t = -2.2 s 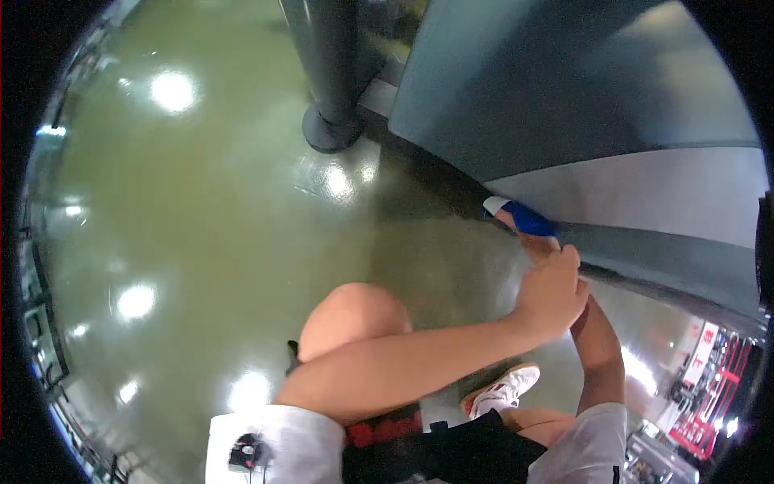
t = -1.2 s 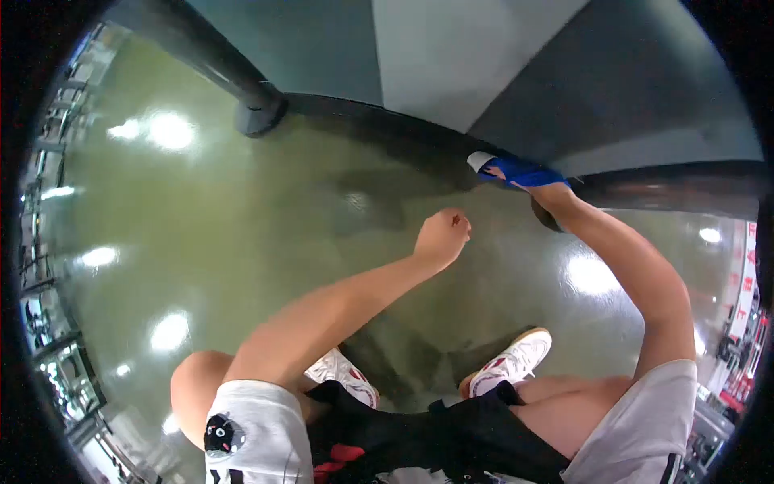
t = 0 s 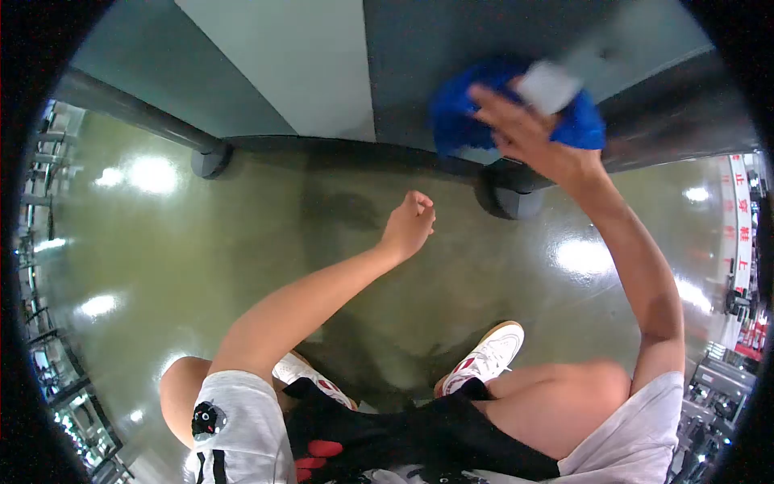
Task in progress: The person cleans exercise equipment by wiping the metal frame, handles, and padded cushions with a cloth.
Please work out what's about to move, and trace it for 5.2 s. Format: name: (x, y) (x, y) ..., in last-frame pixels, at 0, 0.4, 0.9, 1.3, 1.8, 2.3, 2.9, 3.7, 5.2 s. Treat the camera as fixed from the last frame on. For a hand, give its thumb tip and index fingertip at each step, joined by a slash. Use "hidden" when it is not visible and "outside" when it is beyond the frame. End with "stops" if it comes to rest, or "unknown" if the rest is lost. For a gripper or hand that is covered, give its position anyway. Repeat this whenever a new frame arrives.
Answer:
blue cleaning cloth: (514, 109) (590, 84) (496, 168) (531, 190) (507, 133) (480, 203) (654, 169) (585, 232) (519, 216)
left hand: (428, 206)/(427, 203) (437, 204)/(439, 199) (461, 227)/(463, 217) (448, 227)/(450, 223) (444, 241)/(445, 237) (446, 250)/(448, 244) (446, 247)/(447, 245) (449, 244)/(452, 240) (477, 237)/(479, 237)
right hand: (483, 150)/(459, 109) (599, 70)/(612, 42) (494, 161)/(468, 158) (518, 196)/(517, 183) (487, 164)/(489, 163) (472, 201)/(465, 193) (615, 154)/(616, 135) (574, 239)/(585, 219) (507, 230)/(512, 216)

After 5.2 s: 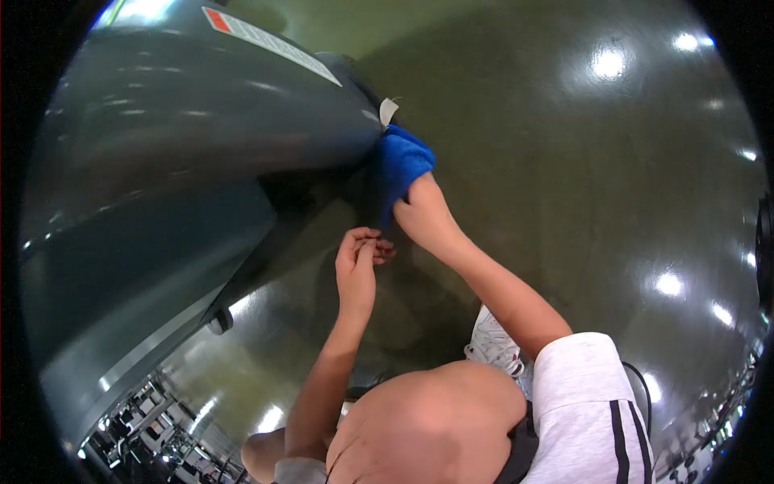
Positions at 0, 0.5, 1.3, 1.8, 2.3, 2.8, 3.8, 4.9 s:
blue cleaning cloth: (402, 163) (388, 183) (407, 151) (374, 178) (397, 160) (401, 257) (363, 221) (334, 34)
left hand: (370, 239)/(376, 233) (362, 258)/(368, 251) (351, 258)/(360, 250) (356, 263)/(364, 257) (362, 264)/(371, 258) (349, 262)/(347, 248) (344, 230)/(345, 203) (348, 251)/(344, 233)
right hand: (400, 194)/(393, 171) (379, 217)/(382, 209) (410, 183)/(407, 181) (387, 196)/(369, 184) (404, 185)/(388, 171) (416, 248)/(369, 220) (379, 212)/(381, 190) (370, 66)/(383, 6)

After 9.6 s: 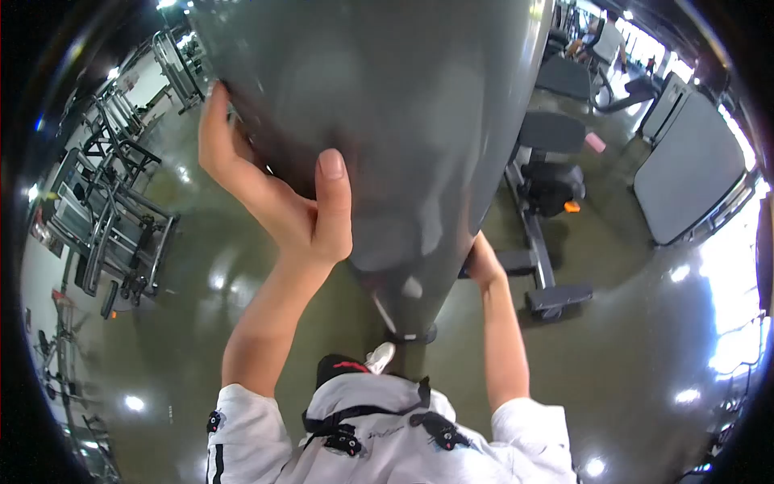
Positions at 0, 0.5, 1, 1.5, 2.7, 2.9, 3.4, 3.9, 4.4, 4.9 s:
blue cleaning cloth: hidden (473, 147) (354, 15) (384, 209) (341, 163) (367, 182) (407, 212) (392, 240) (361, 245) (430, 244)
left hand: (340, 155)/(207, 96) (338, 128)/(252, 80) (332, 158)/(366, 151) (318, 185)/(379, 176) (321, 306)/(347, 322) (320, 302)/(341, 317) (344, 396)/(345, 392) (354, 367)/(355, 363) (343, 421)/(355, 413) (337, 357)/(342, 348)
right hand: (465, 218)/(444, 218) (422, 211)/(447, 119) (335, 38)/outside (346, 225)/(328, 197) (340, 178)/(320, 141) (360, 196)/(345, 161) (402, 208)/(377, 175) (390, 206)/(354, 186) (380, 259)/(365, 234) (409, 266)/(419, 233)

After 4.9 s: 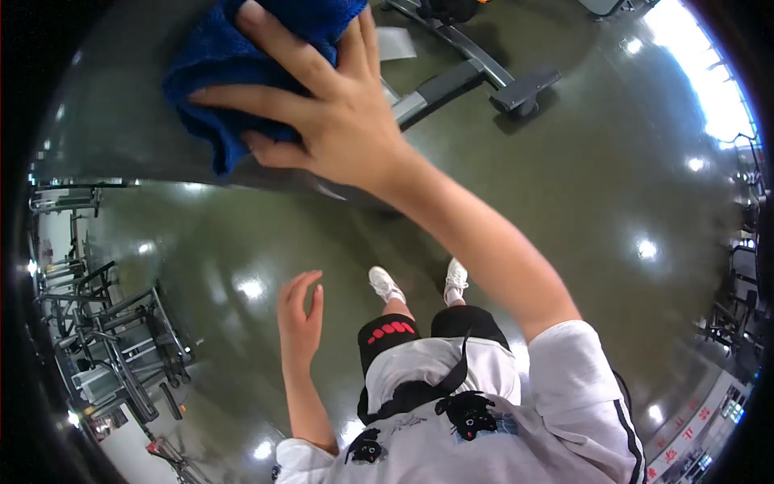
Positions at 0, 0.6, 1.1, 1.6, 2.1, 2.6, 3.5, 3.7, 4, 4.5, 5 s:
blue cleaning cloth: (254, 73) (354, 142) (359, 99) (371, 122) (358, 155) (294, 212) (253, 440) (228, 433) (194, 429) (188, 441) (167, 432)
left hand: (319, 289)/(318, 276) (200, 195)/(138, 195) (209, 180)/(165, 207) (261, 156)/(182, 187) (278, 134)/(186, 156) (307, 337)/(313, 330) (260, 441)/(264, 441) (233, 441)/(237, 441) (205, 441)/(207, 443) (190, 448)/(187, 449) (166, 436)/(162, 436)
right hand: (261, 125)/(212, 71) (319, 194)/(327, 150) (323, 138)/(348, 75) (369, 135)/(367, 109) (384, 111)/(354, 121) (300, 191)/(306, 201) (242, 441)/(246, 434) (217, 429)/(224, 425) (187, 424)/(192, 422) (181, 433)/(186, 432) (171, 426)/(170, 428)

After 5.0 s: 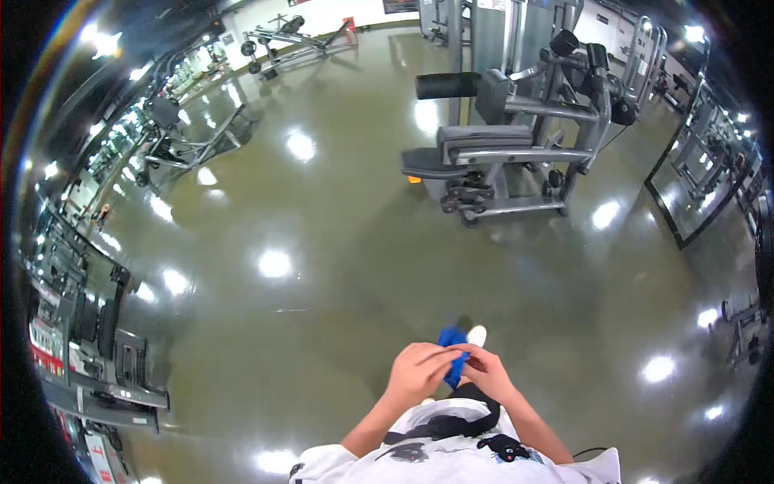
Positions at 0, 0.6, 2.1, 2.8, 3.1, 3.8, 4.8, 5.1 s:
blue cleaning cloth: (453, 352) (494, 175) (485, 98) (484, 122) (485, 127) (490, 131) (479, 126) (492, 128)
left hand: (451, 366)/(458, 354) (446, 189)/(448, 187) (443, 101)/(440, 97) (475, 126)/(469, 113) (476, 140)/(467, 122) (490, 128)/(477, 122) (476, 132)/(467, 120) (498, 130)/(483, 120)
right hand: (458, 368)/(452, 348) (542, 190)/(535, 189) (532, 110)/(527, 95) (500, 131)/(494, 121) (508, 130)/(501, 122) (501, 121)/(502, 122) (492, 132)/(494, 119) (506, 129)/(509, 119)

